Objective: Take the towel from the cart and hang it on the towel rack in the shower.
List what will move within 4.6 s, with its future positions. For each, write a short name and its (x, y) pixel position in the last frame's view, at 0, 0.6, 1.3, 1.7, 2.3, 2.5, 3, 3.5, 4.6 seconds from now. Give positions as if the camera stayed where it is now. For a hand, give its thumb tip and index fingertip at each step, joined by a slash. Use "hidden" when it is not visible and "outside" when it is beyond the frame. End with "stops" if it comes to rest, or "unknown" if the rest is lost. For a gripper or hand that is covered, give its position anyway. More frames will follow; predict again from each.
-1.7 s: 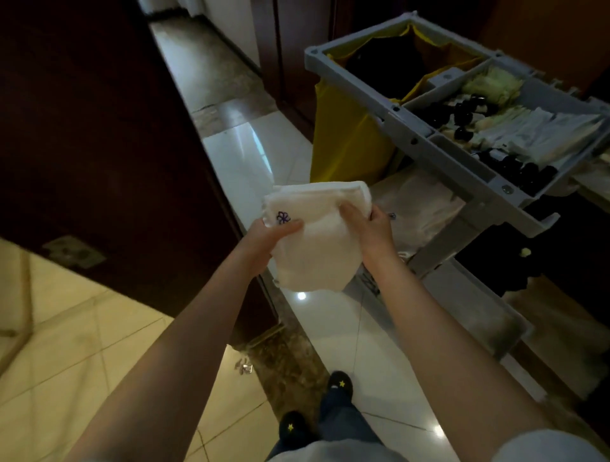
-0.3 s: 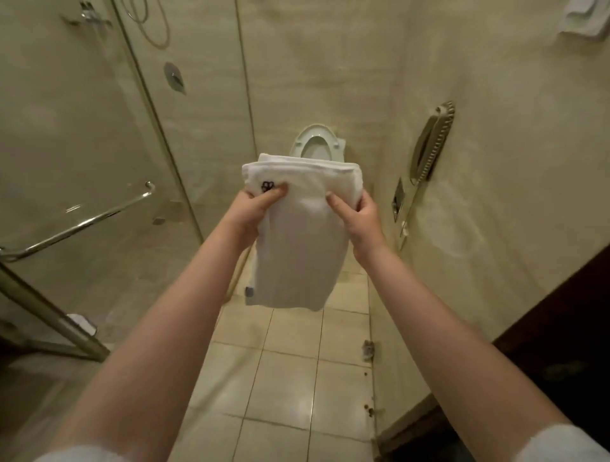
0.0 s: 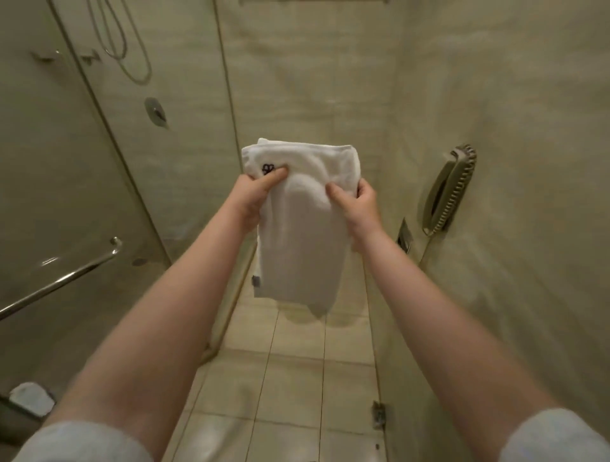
small white towel with purple flower logo: (301, 227) (312, 73) (338, 24) outside outside (334, 10) outside outside outside
left hand: (288, 171)/(287, 169) (301, 22)/(301, 24) (330, 1)/outside outside outside outside outside outside outside
right hand: (326, 187)/(334, 180) (330, 26)/(332, 24) outside outside outside outside outside outside outside

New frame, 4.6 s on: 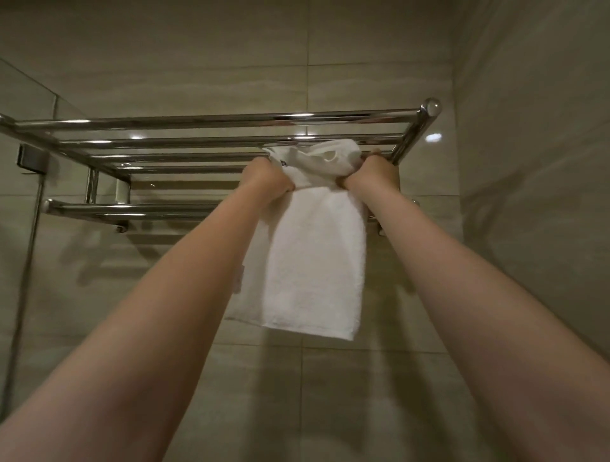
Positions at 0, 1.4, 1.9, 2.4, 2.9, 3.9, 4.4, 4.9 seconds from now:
small white towel with purple flower logo: (307, 233) (308, 258) (303, 234) (294, 241) (320, 244) (359, 250) (351, 250) (249, 289)
left hand: (288, 178)/(272, 171) (289, 214)/(279, 221) (278, 178)/(259, 184) (275, 187)/(262, 195) (283, 190)/(262, 194) (353, 234)/(336, 182) (266, 236)/(266, 247) (266, 335)/(257, 365)
right hand: (343, 177)/(363, 162) (344, 191)/(374, 184) (341, 184)/(352, 174) (356, 239)/(367, 217) (354, 249)/(344, 256) (384, 259)/(385, 249) (395, 250)/(408, 254) (456, 355)/(455, 384)

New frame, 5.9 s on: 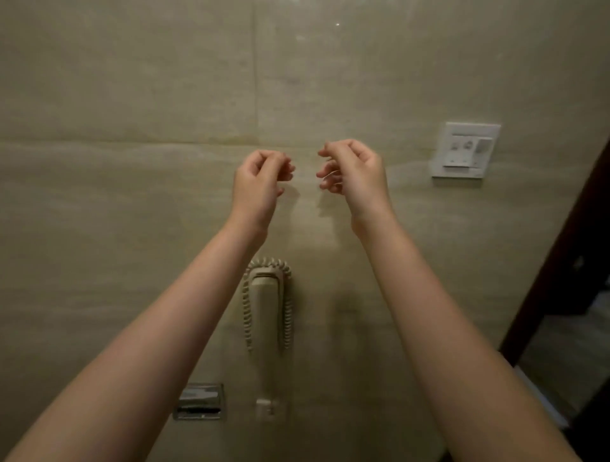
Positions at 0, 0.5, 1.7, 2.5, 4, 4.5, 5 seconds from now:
folded white towels with blue flower logo: hidden hidden (411, 267) (411, 267) (407, 272) (408, 283) (410, 282)
left hand: (281, 157)/(286, 162) (495, 248)/(503, 254) (562, 275)/(569, 278) (449, 253)/(449, 255) (408, 279)/(406, 281) (411, 275)/(404, 284) (419, 270)/(403, 277)
right hand: (326, 148)/(321, 156) (533, 252)/(528, 255) (583, 277)/(583, 281) (462, 251)/(466, 251) (414, 266)/(408, 279) (411, 280)/(409, 286) (413, 272)/(411, 284)

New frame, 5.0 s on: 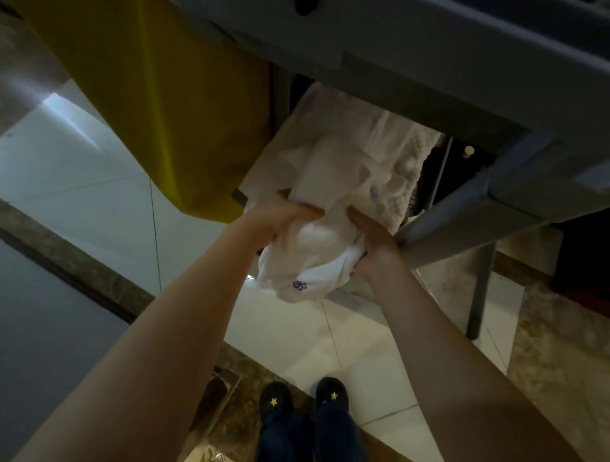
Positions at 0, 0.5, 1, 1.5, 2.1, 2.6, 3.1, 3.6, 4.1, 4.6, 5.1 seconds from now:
folded white towels with blue flower logo: (316, 219) (291, 222) (280, 217) (311, 213) (226, 232) (59, 175) hidden hidden hidden hidden hidden
left hand: (334, 209)/(309, 195) (272, 211)/(266, 202) (259, 229)/(258, 216) (281, 233)/(290, 218) (96, 235)/(123, 225) outside/(35, 70) unknown
right hand: (343, 198)/(341, 216) (356, 195)/(352, 192) (355, 154)/(354, 154) (329, 181)/(328, 176) (279, 159)/(269, 137) unknown

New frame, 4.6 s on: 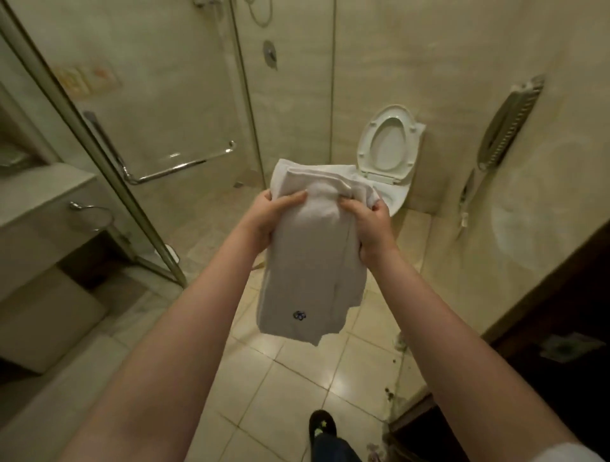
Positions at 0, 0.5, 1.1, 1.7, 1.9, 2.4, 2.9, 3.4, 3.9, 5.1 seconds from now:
folded white towels with blue flower logo: (313, 251) (301, 100) (339, 15) outside outside outside outside outside outside outside
left hand: (307, 197)/(306, 192) (300, 55)/(299, 58) outside outside outside outside outside outside outside outside
right hand: (339, 200)/(344, 188) (321, 59)/(327, 47) outside outside outside outside outside outside outside outside

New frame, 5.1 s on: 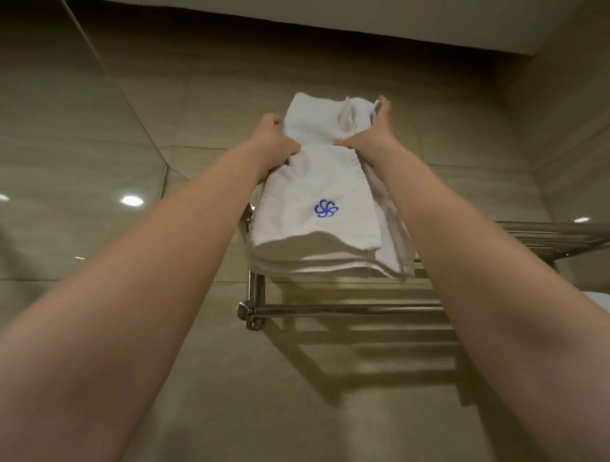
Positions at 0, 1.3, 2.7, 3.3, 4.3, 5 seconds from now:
folded white towels with blue flower logo: (326, 187) (330, 233) (332, 237) (349, 241) hidden hidden
left hand: (297, 146)/(281, 119) (285, 192)/(276, 252) (280, 204)/(234, 198) (299, 295)/(270, 308) unknown
right hand: (331, 141)/(377, 99) (349, 184)/(369, 215) (390, 195)/(405, 193) (420, 315)/(417, 331) unknown

